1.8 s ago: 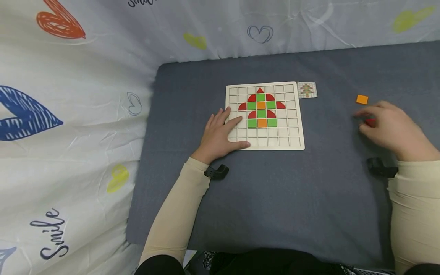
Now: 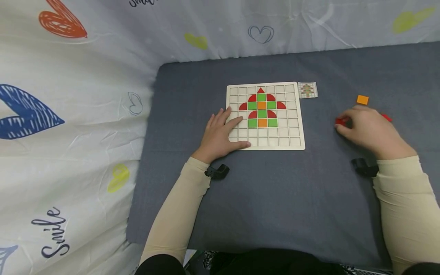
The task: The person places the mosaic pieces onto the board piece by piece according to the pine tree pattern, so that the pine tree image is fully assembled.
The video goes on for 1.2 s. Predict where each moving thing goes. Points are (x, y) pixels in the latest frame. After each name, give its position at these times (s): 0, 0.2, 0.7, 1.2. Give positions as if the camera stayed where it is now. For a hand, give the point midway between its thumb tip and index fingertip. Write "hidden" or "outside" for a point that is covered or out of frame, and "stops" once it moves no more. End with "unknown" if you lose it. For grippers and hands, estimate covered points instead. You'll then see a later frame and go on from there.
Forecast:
red quarter-circle tile: (340, 121) (333, 122) (313, 119) (284, 118)
right hand: (337, 123) (331, 124) (310, 122) (282, 120)

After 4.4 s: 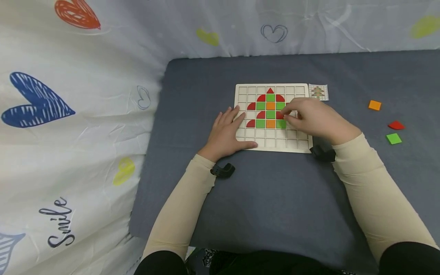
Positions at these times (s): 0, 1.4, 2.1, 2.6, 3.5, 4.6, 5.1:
red quarter-circle tile: (396, 125) hidden (397, 124) (400, 125) (388, 122) (340, 123) (316, 120)
right hand: (282, 117) (363, 117) (403, 124) (402, 127) (388, 123) (336, 124) (312, 122)

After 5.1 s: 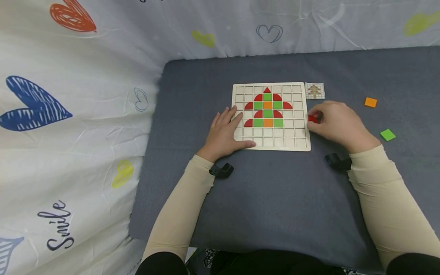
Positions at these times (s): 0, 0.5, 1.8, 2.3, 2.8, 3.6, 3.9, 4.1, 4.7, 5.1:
red quarter-circle tile: (312, 118) (297, 119) (288, 123) stops
green square tile: (388, 135) (388, 135) (388, 135) (388, 135) (388, 135) (388, 135) (385, 135) (378, 134) (348, 130) (326, 126)
right hand: (308, 120) (294, 120) (290, 124) (309, 126) (344, 125) (392, 138) (385, 136) (378, 136) (347, 130) (324, 128)

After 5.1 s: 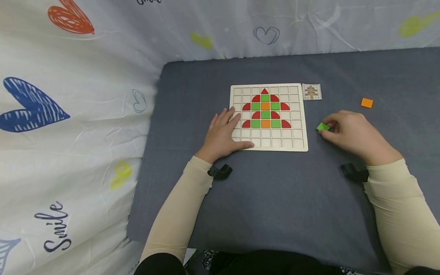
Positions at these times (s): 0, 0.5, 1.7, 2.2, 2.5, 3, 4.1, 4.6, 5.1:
green square tile: (323, 127) (288, 126) (266, 132) stops
orange square tile: (367, 103) (367, 103) (367, 103) (367, 103) (367, 103) hidden (359, 106) (342, 113) (315, 120)
right hand: (321, 128) (285, 129) (265, 135) (271, 129) (287, 117) (330, 102) (359, 106) (341, 113) (314, 121)

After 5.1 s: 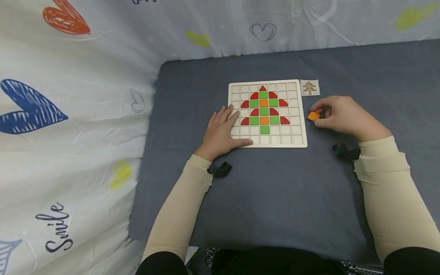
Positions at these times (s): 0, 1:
orange square tile: (313, 116) (268, 139)
right hand: (313, 117) (267, 140)

